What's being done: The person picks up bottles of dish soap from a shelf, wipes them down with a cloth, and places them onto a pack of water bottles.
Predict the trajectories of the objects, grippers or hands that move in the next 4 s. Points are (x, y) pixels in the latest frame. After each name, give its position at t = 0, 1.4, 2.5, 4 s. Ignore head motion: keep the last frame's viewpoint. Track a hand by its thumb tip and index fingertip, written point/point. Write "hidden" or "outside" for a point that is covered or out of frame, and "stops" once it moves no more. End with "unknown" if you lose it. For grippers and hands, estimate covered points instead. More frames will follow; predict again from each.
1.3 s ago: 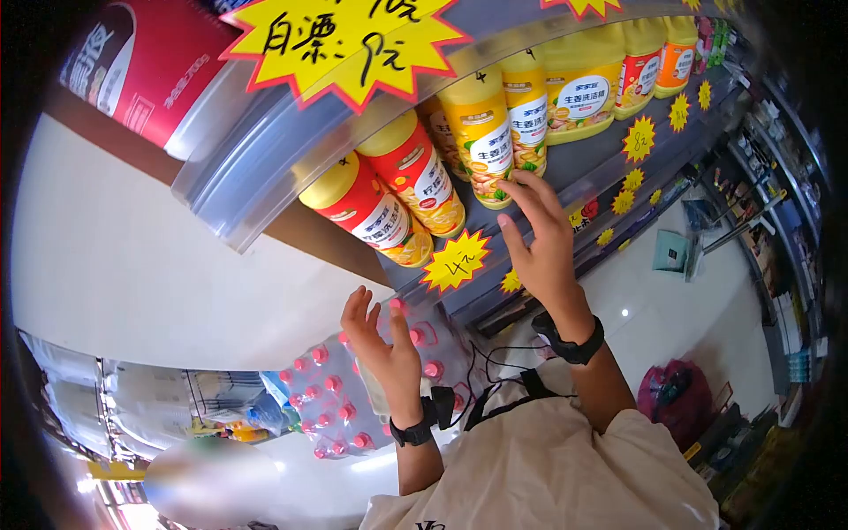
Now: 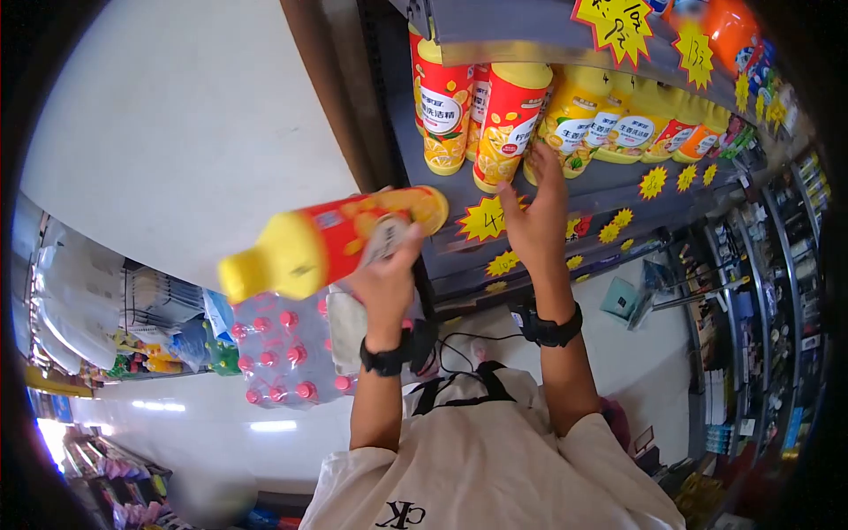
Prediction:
red and yellow dish soap bottle: (342, 238) (534, 408) (569, 450) (564, 386)
off-white cloth: (347, 331) (604, 376) (652, 451) (465, 447)
left hand: (411, 227)/(392, 218) (526, 435)/(533, 399) (508, 490)/(541, 453) (501, 391)/(534, 419)
right hand: (504, 183)/(536, 148) (610, 408)/(589, 367) (658, 432)/(650, 402) (435, 471)/(440, 447)

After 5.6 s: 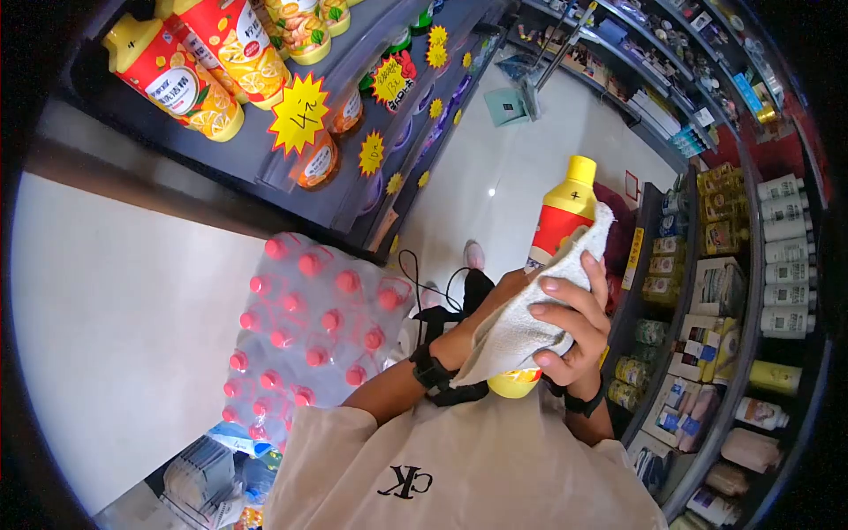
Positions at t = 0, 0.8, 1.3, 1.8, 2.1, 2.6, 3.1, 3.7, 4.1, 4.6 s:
red and yellow dish soap bottle: (550, 258) (542, 277) (513, 292) (506, 285) (478, 240) (511, 315) (512, 339) (526, 346) (449, 250) (343, 306)
off-white cloth: (533, 307) (520, 312) (510, 294) (492, 294) (475, 341) (506, 261) (500, 237) (514, 244) (495, 310) (400, 293)
left hand: (551, 303)/(569, 281) (525, 289)/(548, 273) (479, 259)/(515, 261) (460, 242)/(522, 244) (444, 223)/(503, 229) (466, 258)/(507, 255) (479, 259)/(512, 257) (498, 247)/(535, 245) (417, 211)/(462, 216) (337, 291)/(348, 279)
right hand: (533, 351)/(533, 310) (517, 358)/(520, 310) (508, 355)/(502, 308) (499, 346)/(492, 295) (493, 381)/(477, 346) (525, 294)/(522, 236) (514, 286)/(501, 245) (519, 315)/(514, 270) (499, 362)/(517, 290) (413, 363)/(395, 287)

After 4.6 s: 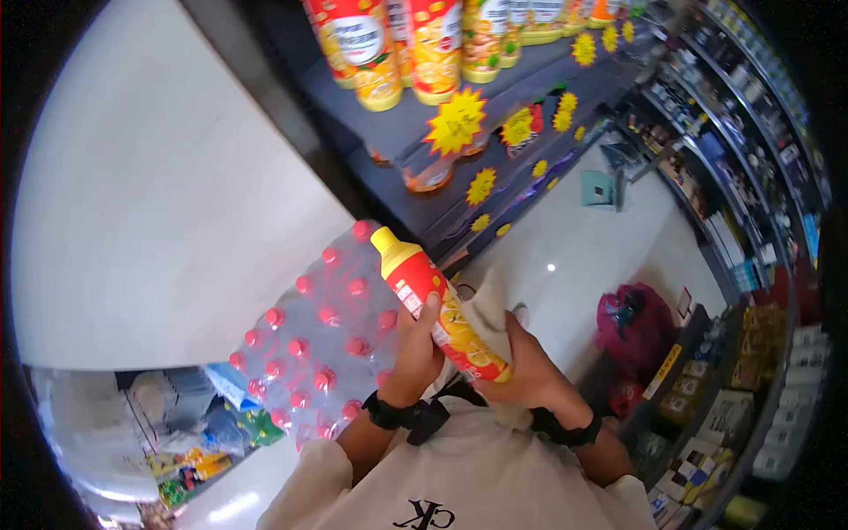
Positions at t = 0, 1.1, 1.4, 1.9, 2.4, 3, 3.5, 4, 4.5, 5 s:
red and yellow dish soap bottle: (440, 307) (326, 342) stops
red and yellow dish soap bottle: (362, 42) (362, 42) (362, 42) (362, 42) (359, 30) (289, 169) (466, 271) (485, 261) (519, 271) (554, 282)
off-white cloth: (488, 318) (505, 351) (507, 346) (534, 327) (559, 344) (573, 327) (583, 303) (583, 315) (592, 300) (556, 336)
left hand: (432, 293)/(443, 287) (329, 325)/(289, 317) (332, 329)/(304, 322) (392, 164)/(354, 119) (395, 59)/(349, 42) (337, 234)/(328, 173) (452, 320)/(482, 292) (483, 325)/(492, 281) (517, 358)/(530, 303) (552, 386)/(558, 320)
right hand: (473, 385)/(483, 311) (507, 347)/(510, 321) (512, 340)/(516, 317) (544, 326)/(553, 302) (557, 352)/(565, 337) (589, 329)/(587, 305) (608, 309)/(606, 265) (598, 329)/(596, 283) (608, 327)/(634, 274) (581, 365)/(575, 318)

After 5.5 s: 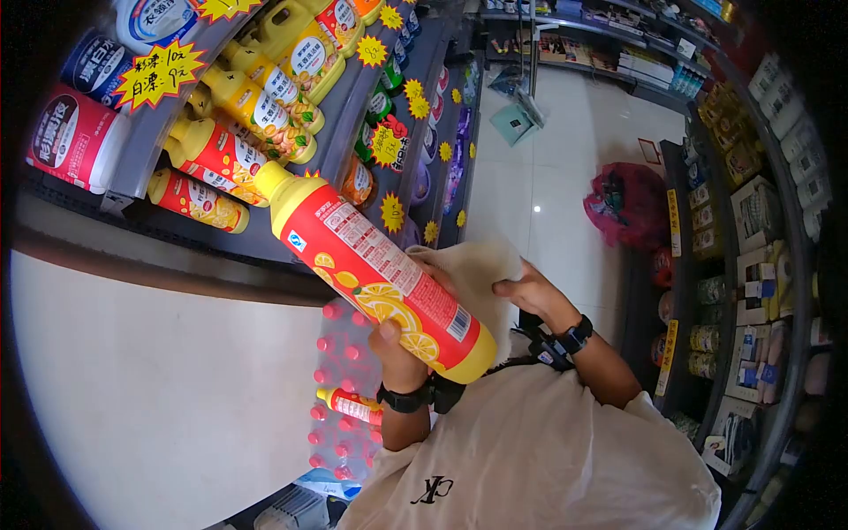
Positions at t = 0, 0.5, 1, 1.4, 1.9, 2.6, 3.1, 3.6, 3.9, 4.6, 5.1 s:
red and yellow dish soap bottle: (374, 272) (378, 258) (478, 303) (478, 298) (472, 304) (451, 263) (449, 243) (465, 288) (484, 287) (451, 276) (504, 275)
off-white cloth: (474, 281) (512, 262) (457, 228) (459, 204) (437, 228) (529, 246) (459, 312) (459, 286) (492, 277) (566, 260) (508, 280)
left hand: (385, 326)/(421, 269) (415, 289)/(398, 251) (449, 283)/(491, 269) (435, 285)/(476, 276) (429, 285)/(458, 270) (433, 249)/(479, 245) (413, 254)/(469, 239) (430, 278)/(483, 271) (460, 280)/(508, 265) (417, 262)/(465, 245) (468, 282)/(505, 262)
right hand: (492, 291)/(475, 254) (546, 260)/(527, 232) (480, 299)/(439, 265) (481, 302)/(435, 252) (465, 334)/(420, 282) (556, 231)/(515, 218) (485, 375)/(436, 334) (495, 361)/(447, 333) (511, 350)/(478, 327) (607, 223)/(574, 209) (520, 342)/(489, 303)

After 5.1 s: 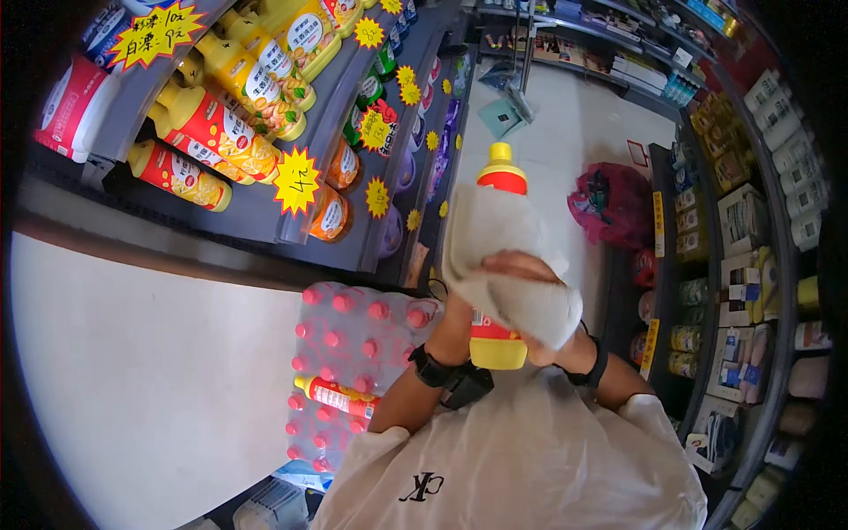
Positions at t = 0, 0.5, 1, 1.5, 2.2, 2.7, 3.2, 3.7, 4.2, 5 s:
red and yellow dish soap bottle: (500, 258) (500, 261) (505, 270) (465, 242) (529, 266) (491, 261) (410, 248) (325, 366) (335, 388) (336, 392)
off-white cloth: (506, 262) (501, 252) (504, 235) (549, 254) (554, 189) (496, 263) (459, 319) (473, 311) (456, 318) (469, 288)
left hand: (460, 266)/(498, 247) (462, 251)/(508, 249) (469, 245)/(519, 253) (430, 231)/(482, 233) (516, 232)/(540, 236) (458, 242)/(513, 246) (403, 258)/(431, 247) (319, 351)/(318, 356) (334, 368)/(320, 382) (273, 331)/(269, 337)
right hand: (517, 327)/(485, 286) (520, 318)/(493, 293) (519, 299)/(494, 279) (590, 220)/(556, 209) (548, 235)/(534, 185) (513, 336)/(481, 312) (502, 345)/(471, 340) (486, 308)/(468, 281) (460, 311)/(450, 289) (479, 270)/(467, 260)

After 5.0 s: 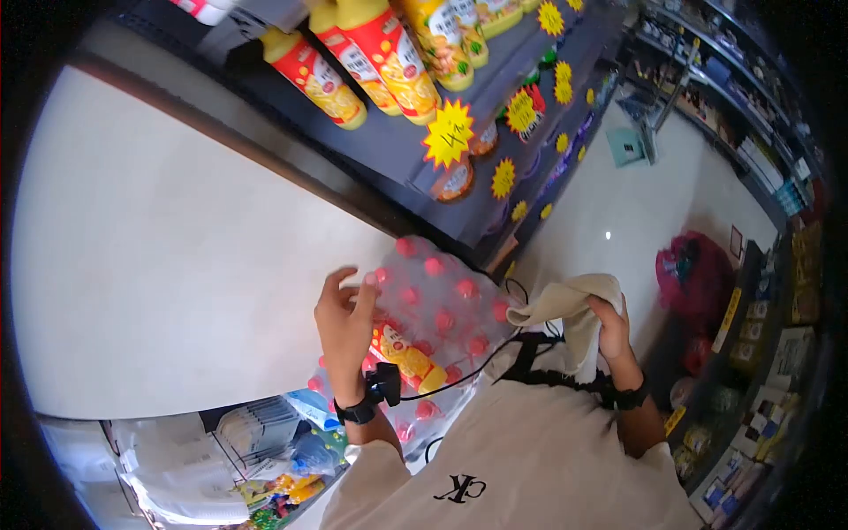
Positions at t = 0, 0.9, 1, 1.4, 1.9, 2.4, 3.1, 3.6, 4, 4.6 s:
red and yellow dish soap bottle: (315, 79) (300, 95) (283, 124) (381, 258) (586, 241) (596, 238) (563, 216) (591, 234) stops
off-white cloth: (572, 311) (646, 319) (653, 318) (693, 271) (559, 337) (579, 352) (575, 305) (608, 330) (611, 332) (599, 334)
left hand: (375, 276)/(361, 278) (340, 100)/(308, 97) (332, 120)/(297, 117) (431, 314)/(437, 231) (572, 275)/(611, 285) (541, 239)/(609, 263) (547, 287)/(586, 264) (578, 303)/(614, 249) (572, 301)/(612, 254) (563, 307)/(601, 262)
right hand: (590, 299)/(581, 284) (683, 308)/(660, 278) (691, 309)/(669, 277) (739, 293)/(722, 243) (563, 402)/(524, 381) (582, 421)/(552, 393) (600, 371)/(596, 346) (636, 373)/(637, 340) (641, 360)/(636, 319) (655, 409)/(631, 407)

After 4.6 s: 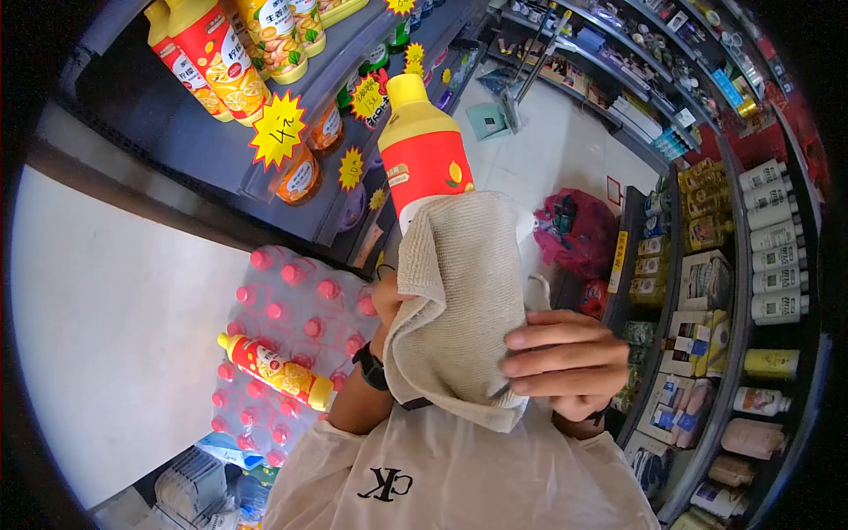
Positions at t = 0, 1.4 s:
red and yellow dish soap bottle: (433, 199) (466, 211)
off-white cloth: (461, 307) (491, 314)
left hand: (415, 287)/(452, 231) (459, 296)/(490, 224)
right hand: (552, 373)/(520, 379) (533, 285)/(538, 274)

